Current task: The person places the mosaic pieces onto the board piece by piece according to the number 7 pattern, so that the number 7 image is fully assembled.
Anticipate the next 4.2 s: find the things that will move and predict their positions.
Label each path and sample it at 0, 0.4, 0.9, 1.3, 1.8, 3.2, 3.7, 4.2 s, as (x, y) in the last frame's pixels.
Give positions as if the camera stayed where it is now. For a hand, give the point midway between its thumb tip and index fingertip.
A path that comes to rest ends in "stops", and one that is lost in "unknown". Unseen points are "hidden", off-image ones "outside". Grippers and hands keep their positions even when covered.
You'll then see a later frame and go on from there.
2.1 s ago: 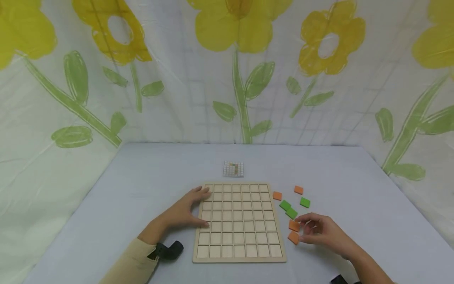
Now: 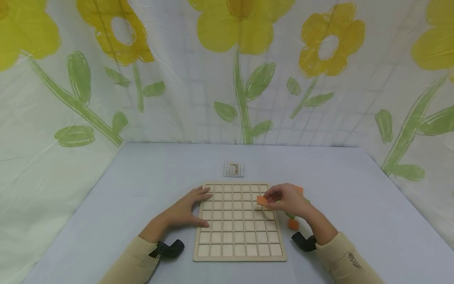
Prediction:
orange square mosaic tile: (262, 200) (250, 196) (239, 192) (230, 192) (229, 194) stops
right hand: (262, 204) (250, 198) (238, 193) (230, 192) (228, 195) (250, 194) (277, 200) (300, 201)

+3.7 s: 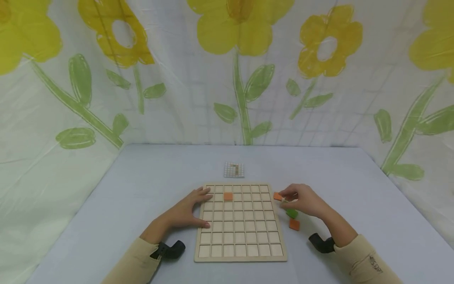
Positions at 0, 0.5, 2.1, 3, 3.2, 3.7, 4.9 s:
green square mosaic tile: hidden (305, 202) (289, 194) (258, 188) (253, 188) (242, 190) (238, 196)
right hand: (277, 201) (300, 201) (288, 195) (257, 189) (252, 189) (241, 190) (235, 197)

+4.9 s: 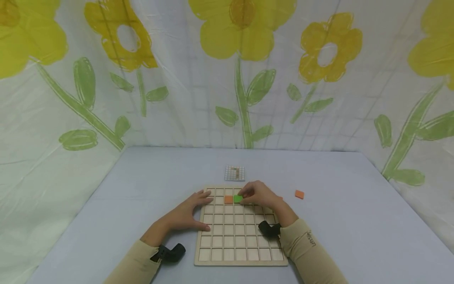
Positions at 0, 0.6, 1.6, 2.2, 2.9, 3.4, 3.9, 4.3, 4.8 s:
orange square mosaic tile: (295, 229) (295, 229) (295, 229) (295, 229) (295, 229) (295, 229) (296, 227) (293, 218) (281, 207)
right hand: (236, 200) (236, 199) (265, 202) (282, 211) (293, 224) (294, 232) (295, 230) (292, 221) (280, 207)

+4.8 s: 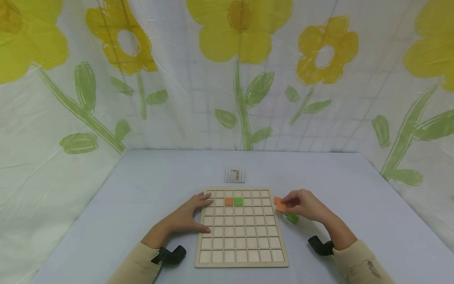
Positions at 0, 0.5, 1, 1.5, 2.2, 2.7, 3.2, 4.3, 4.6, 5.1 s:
orange square mosaic tile: (281, 207) (266, 201) (254, 197) (248, 199) stops
right hand: (280, 208) (265, 201) (252, 198) (247, 200) (246, 201) (246, 201) (247, 200) (274, 202) (282, 207) (291, 218)

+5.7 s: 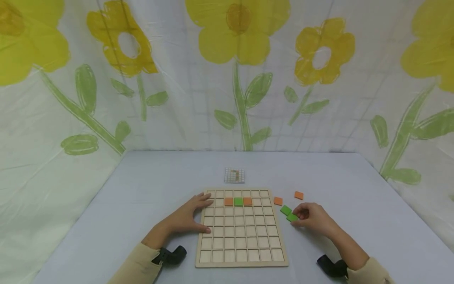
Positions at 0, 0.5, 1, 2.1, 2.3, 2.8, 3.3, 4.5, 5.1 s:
green square mosaic tile: (292, 218) (295, 218) (293, 212) (265, 202) (262, 203) (252, 203) (248, 205) (249, 210) (249, 210)
right hand: (289, 221) (293, 222) (291, 215) (264, 203) (259, 202) (250, 203) (246, 207) (246, 211) (264, 200)

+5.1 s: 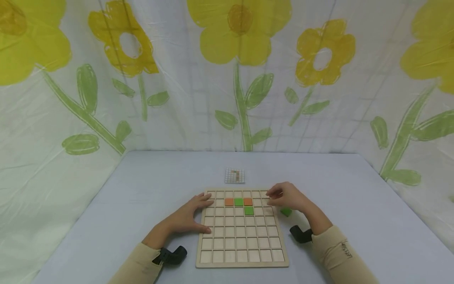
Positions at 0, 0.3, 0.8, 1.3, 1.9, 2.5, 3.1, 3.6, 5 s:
orange square mosaic tile: hidden hidden hidden (300, 196) (299, 196) (291, 195) (275, 200) (262, 207) (250, 219)
right hand: (265, 200) (275, 195) (293, 193) (298, 198) (299, 198) (289, 198) (273, 201) (260, 208) (248, 221)

